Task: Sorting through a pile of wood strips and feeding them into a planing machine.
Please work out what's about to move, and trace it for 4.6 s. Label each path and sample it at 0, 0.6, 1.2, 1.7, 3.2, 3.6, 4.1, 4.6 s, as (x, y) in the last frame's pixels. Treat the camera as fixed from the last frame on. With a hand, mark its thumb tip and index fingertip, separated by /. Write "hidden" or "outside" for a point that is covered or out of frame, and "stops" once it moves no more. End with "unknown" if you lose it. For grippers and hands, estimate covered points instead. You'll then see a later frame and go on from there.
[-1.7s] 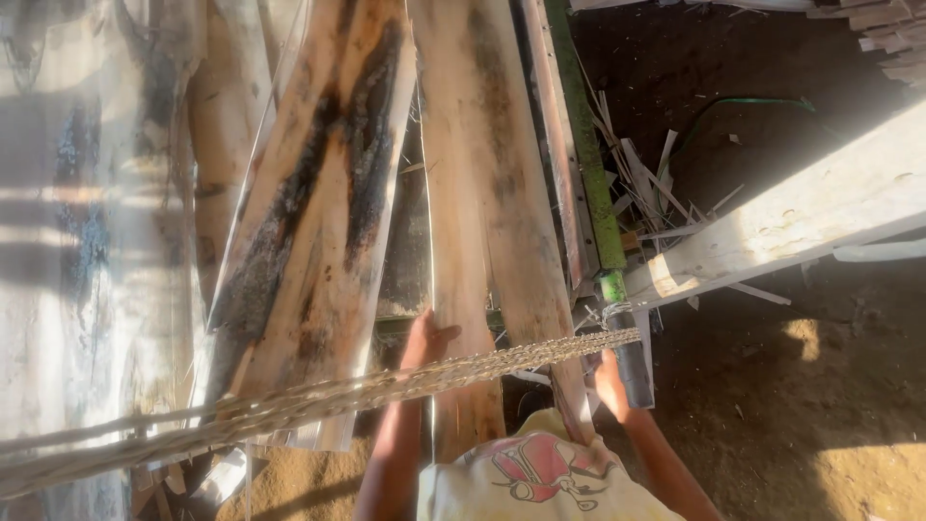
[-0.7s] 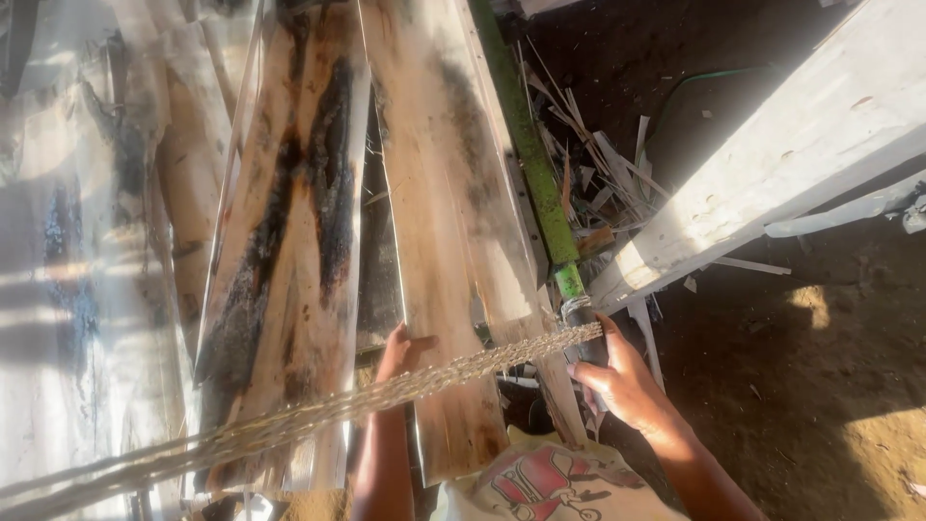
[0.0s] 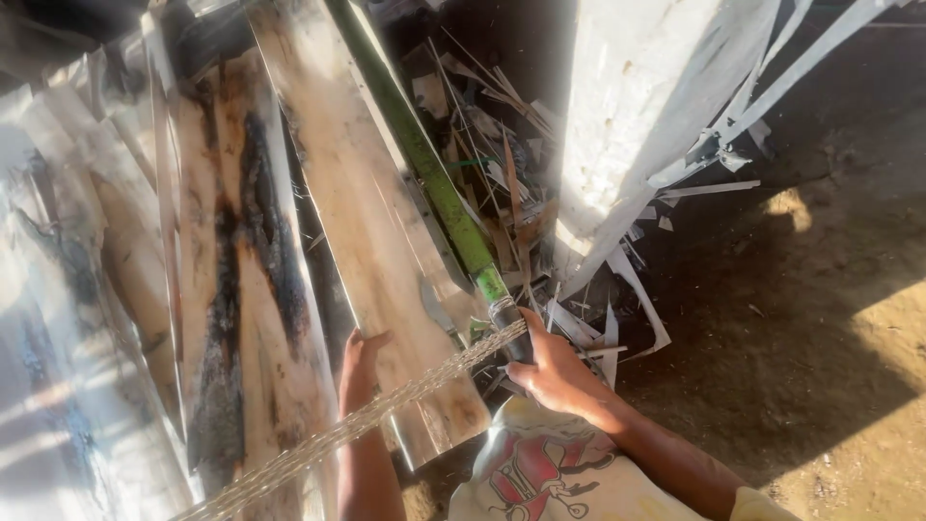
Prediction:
pale split wood sheet: (369, 217) (371, 215) (365, 215) (400, 214) (297, 301) stops
green cutter lever with blade: (422, 166) (437, 172) (431, 176) (490, 183) (420, 170) stops
long narrow pale wood strip: hidden hidden hidden hidden (519, 180) (492, 128) (94, 332) (167, 440)
left hand: (385, 334)/(358, 327) (410, 327)/(380, 325) (409, 331)/(372, 332) (423, 310)/(417, 299) (387, 395)/(367, 380) (377, 280)/(354, 254) (114, 339)/(90, 315) (197, 419)/(181, 422)
right hand: (510, 367)/(508, 310) (528, 367)/(530, 310) (529, 367)/(539, 317) (560, 348)/(579, 321) (582, 298)/(582, 288) (574, 260)/(602, 270) (398, 295)/(405, 277) (535, 329)/(536, 286)

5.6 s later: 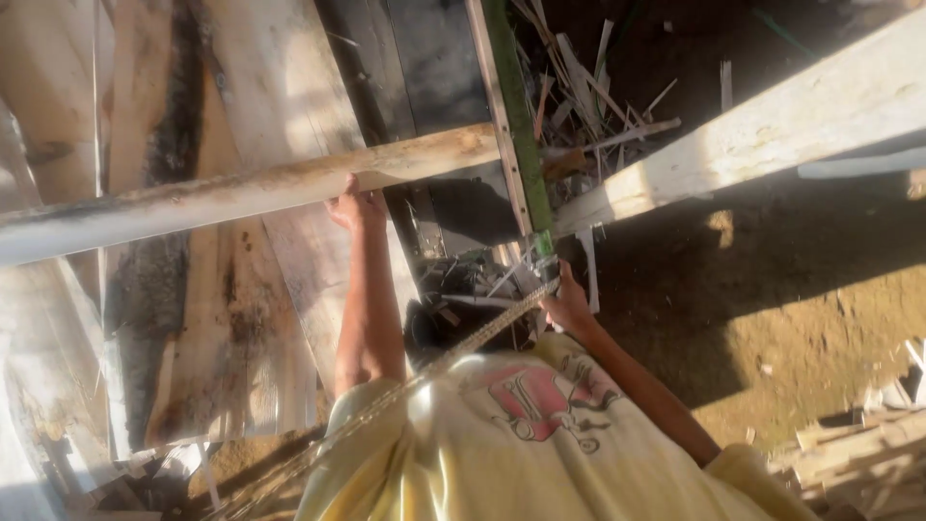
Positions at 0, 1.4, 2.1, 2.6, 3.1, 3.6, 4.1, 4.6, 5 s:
pale split wood sheet: (289, 109) (289, 109) (289, 109) (289, 109) (324, 153) (309, 159) (279, 129) (260, 112) (210, 117)
green cutter lever with blade: (514, 116) (416, 121) stops
long narrow pale wood strip: (217, 200) (182, 304) (92, 421) outside hidden hidden hidden hidden hidden
left hand: (352, 177)/(333, 176) (259, 293)/(238, 310) (110, 423)/(119, 411) outside (161, 408)/(136, 408) (321, 321)/(326, 310) (282, 250)/(281, 235) (286, 275)/(261, 244) (190, 293)/(136, 294)
right hand: (544, 303)/(557, 263) (545, 339)/(532, 310) (441, 367)/(435, 354) (51, 514)/(50, 476) (408, 311)/(427, 285) (402, 307)/(402, 293) (380, 272)/(399, 247) (276, 169)/(273, 142) (252, 129)/(224, 94)

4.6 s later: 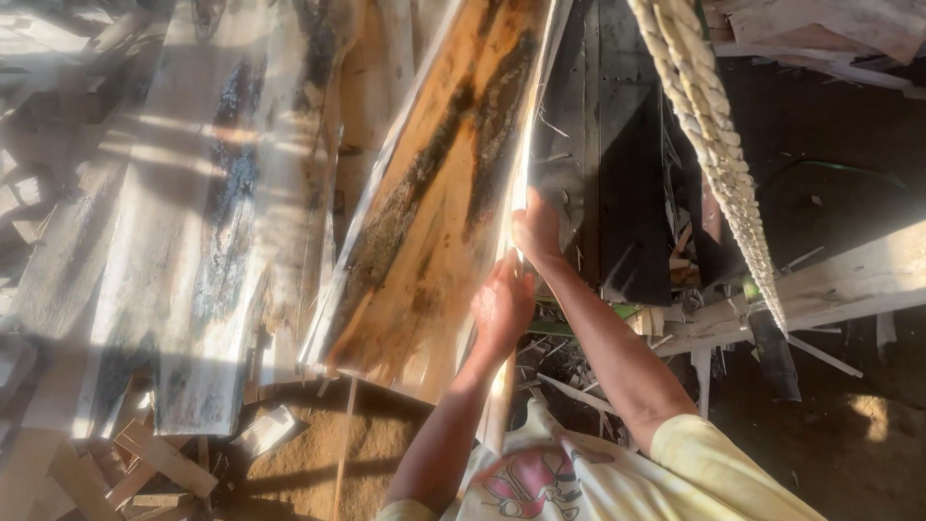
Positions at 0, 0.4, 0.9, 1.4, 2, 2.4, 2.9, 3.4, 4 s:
pale split wood sheet: (521, 174) (495, 165) (480, 200) (483, 208) (472, 201) (447, 211) (336, 289) outside outside
left hand: (520, 276)/(511, 249) (448, 263)/(401, 252) (455, 274)/(457, 267) (461, 278)/(459, 275) (462, 284)/(460, 274) (441, 292)/(432, 274) (353, 366)/(338, 349) outside outside
right hand: (522, 210)/(527, 193) (546, 176)/(536, 151) (541, 268)/(531, 250) (563, 346)/(553, 335) (552, 362)/(561, 352) (554, 350)/(550, 348) (500, 356)/(490, 350) (240, 491)/(223, 486) (178, 515)/(176, 505)

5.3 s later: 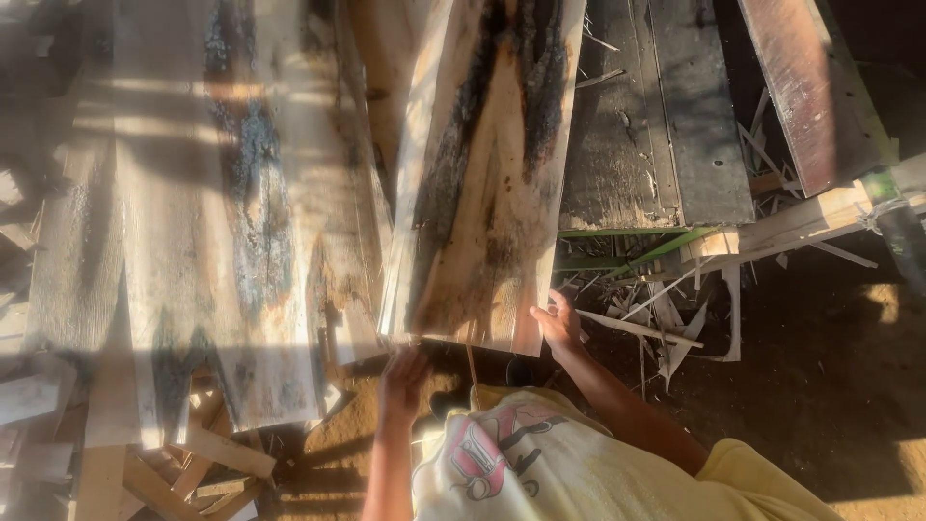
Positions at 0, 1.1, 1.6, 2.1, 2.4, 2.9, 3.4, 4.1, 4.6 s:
wood sheet with black bark streaks: (495, 145) (581, 139) (614, 137) (632, 136) (666, 135) (754, 141) (774, 128) (553, 168) (489, 154)
narrow tan wood slats: (422, 137) (422, 137) (422, 137) (428, 99) (445, 90) (397, 186) stops
left hand: (402, 352)/(409, 342) (480, 342)/(472, 339) (436, 298)/(407, 281) (399, 275)/(389, 257) (401, 268)/(396, 265) (555, 260)/(534, 274) (595, 246)/(588, 240) (532, 255)/(492, 215) (518, 204)/(488, 177)
right hand: (531, 308)/(558, 288) (599, 296)/(617, 292) (646, 280)/(668, 273) (656, 278)/(673, 268) (685, 263)/(693, 254) (711, 275)/(700, 275) (707, 269)/(692, 277) (568, 243)/(556, 233) (522, 128)/(524, 125)

